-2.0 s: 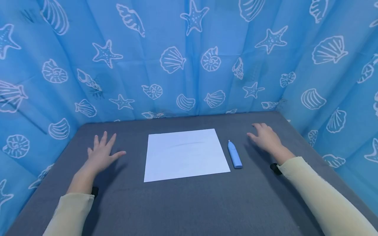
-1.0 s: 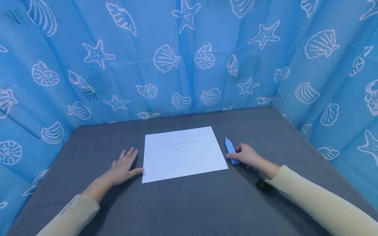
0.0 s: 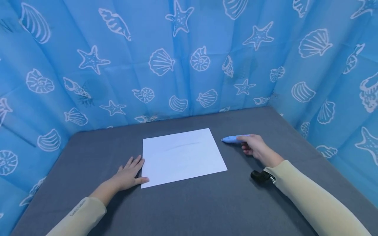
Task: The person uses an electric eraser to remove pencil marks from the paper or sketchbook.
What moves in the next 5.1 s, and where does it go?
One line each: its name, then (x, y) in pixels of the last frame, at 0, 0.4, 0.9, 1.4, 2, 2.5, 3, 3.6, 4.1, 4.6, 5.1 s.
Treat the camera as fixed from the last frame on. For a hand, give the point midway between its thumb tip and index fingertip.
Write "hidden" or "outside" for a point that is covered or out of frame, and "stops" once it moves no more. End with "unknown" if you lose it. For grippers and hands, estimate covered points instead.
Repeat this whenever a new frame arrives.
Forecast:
light blue electric eraser: (236, 139) (236, 136) (237, 130) (231, 124) (224, 125) (215, 130) (214, 133) stops
right hand: (242, 139) (243, 134) (241, 129) (240, 120) (223, 122) (210, 129) (209, 135) stops

